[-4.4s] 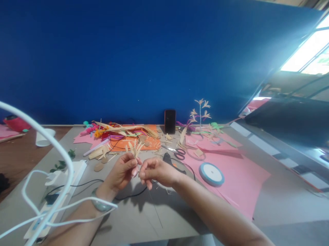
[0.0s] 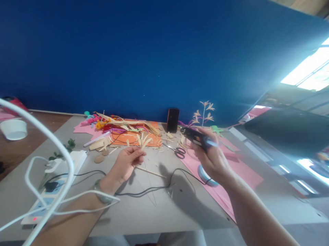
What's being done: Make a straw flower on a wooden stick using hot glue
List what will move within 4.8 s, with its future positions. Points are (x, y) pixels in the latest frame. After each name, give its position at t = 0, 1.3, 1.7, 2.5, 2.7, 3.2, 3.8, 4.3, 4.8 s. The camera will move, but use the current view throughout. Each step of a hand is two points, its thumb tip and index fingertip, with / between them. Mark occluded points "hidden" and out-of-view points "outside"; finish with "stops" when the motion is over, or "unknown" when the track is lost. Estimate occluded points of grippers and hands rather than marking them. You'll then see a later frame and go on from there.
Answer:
straw flower on thin stem: (143, 143) (143, 144) (144, 143) (148, 147) stops
black hot glue gun: hidden (200, 149) (194, 151) (196, 152) stops
blue and white ribbon spool: (206, 176) (193, 155) (189, 153) stops
left hand: (144, 150)/(141, 152) (144, 152)/(142, 153) (145, 152)/(143, 154) (149, 155)/(146, 158) (149, 156)/(146, 159) (149, 156)/(146, 158) (147, 156)/(146, 158) (149, 156)/(147, 156) (150, 157)/(148, 157)

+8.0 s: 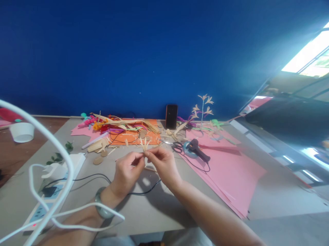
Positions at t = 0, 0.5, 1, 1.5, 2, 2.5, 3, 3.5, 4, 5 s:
straw flower on thin stem: (145, 146) (145, 144) (146, 145) (145, 146) (145, 145) (145, 145) (145, 146) (145, 145) (144, 145) (142, 139)
left hand: (143, 159)/(145, 158) (144, 157)/(145, 157) (144, 157)/(144, 156) (144, 158)/(144, 156) (145, 159)/(144, 156) (145, 158)/(144, 157) (146, 158)/(144, 157) (145, 157)/(143, 156) (145, 156)/(143, 156) (141, 150)/(140, 150)
right hand: (146, 152)/(146, 156) (146, 153)/(146, 154) (147, 153)/(147, 154) (147, 153)/(148, 155) (149, 152)/(150, 154) (150, 154)/(152, 157) (150, 156)/(149, 159) (150, 157)/(147, 158) (153, 158)/(147, 157) (143, 159)/(146, 163)

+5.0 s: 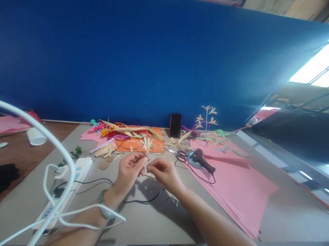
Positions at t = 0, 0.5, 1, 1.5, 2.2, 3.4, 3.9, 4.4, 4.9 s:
straw flower on thin stem: (147, 146) (144, 149) (144, 152) (142, 155) (142, 156) (138, 149) (130, 145) (131, 142) (134, 144)
left hand: (146, 157)/(145, 157) (145, 156)/(145, 155) (145, 160)/(143, 162) (145, 163)/(143, 165) (147, 165)/(147, 168) (143, 159)/(139, 159) (134, 155)/(132, 157) (133, 153)/(132, 153) (136, 154)/(134, 157)
right hand: (147, 166)/(149, 170) (147, 168)/(149, 170) (149, 168)/(149, 171) (149, 172)/(148, 173) (150, 172)/(149, 174) (157, 164)/(157, 163) (169, 150)/(172, 157) (154, 171)/(158, 173) (151, 172)/(150, 174)

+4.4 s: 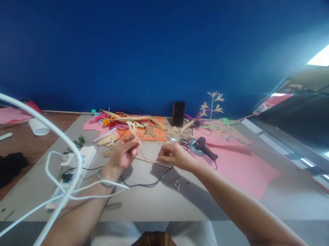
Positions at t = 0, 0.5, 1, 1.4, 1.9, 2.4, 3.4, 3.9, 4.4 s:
straw flower on thin stem: (134, 131) (137, 133) (138, 133) (141, 135) (142, 136) stops
small straw sliver: hidden (150, 159) (157, 142) (159, 143) (152, 139) (153, 138) (149, 137) (149, 133) (148, 133)
left hand: (136, 141)/(135, 141) (140, 142)/(137, 144) (142, 143)/(137, 142) (144, 146)/(139, 146) (144, 147)/(142, 143) (146, 147)/(142, 144) (146, 145)/(141, 146) (144, 142)/(139, 142) (145, 144)/(141, 144)
right hand: (158, 158)/(161, 160) (154, 159)/(153, 161) (160, 143)/(162, 145) (162, 140)/(167, 143) (157, 140)/(162, 139) (160, 140)/(163, 139) (152, 139)/(157, 138) (150, 134)/(152, 134) (147, 136)/(153, 143)

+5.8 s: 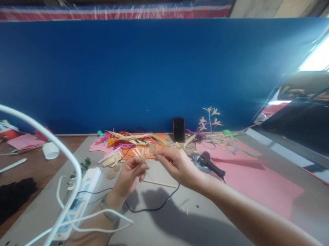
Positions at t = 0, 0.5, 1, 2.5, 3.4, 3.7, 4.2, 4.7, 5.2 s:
straw flower on thin stem: (141, 154) (136, 165) (139, 155) (143, 160) (145, 159) stops
black hot glue gun: (208, 162) (208, 162) (207, 160) (168, 171) (166, 172) (166, 174) (166, 176) (166, 174) (178, 162)
left hand: (146, 164)/(141, 166) (140, 175)/(138, 176) (143, 165)/(140, 165) (144, 168)/(143, 170) stops
right hand: (158, 156)/(155, 161) (177, 159)/(179, 165) (206, 164)/(209, 162) (172, 180)/(178, 188) (170, 182)/(173, 185) (171, 184)/(173, 186) (170, 185)/(177, 190) (171, 183)/(175, 187) (177, 171)/(177, 170)

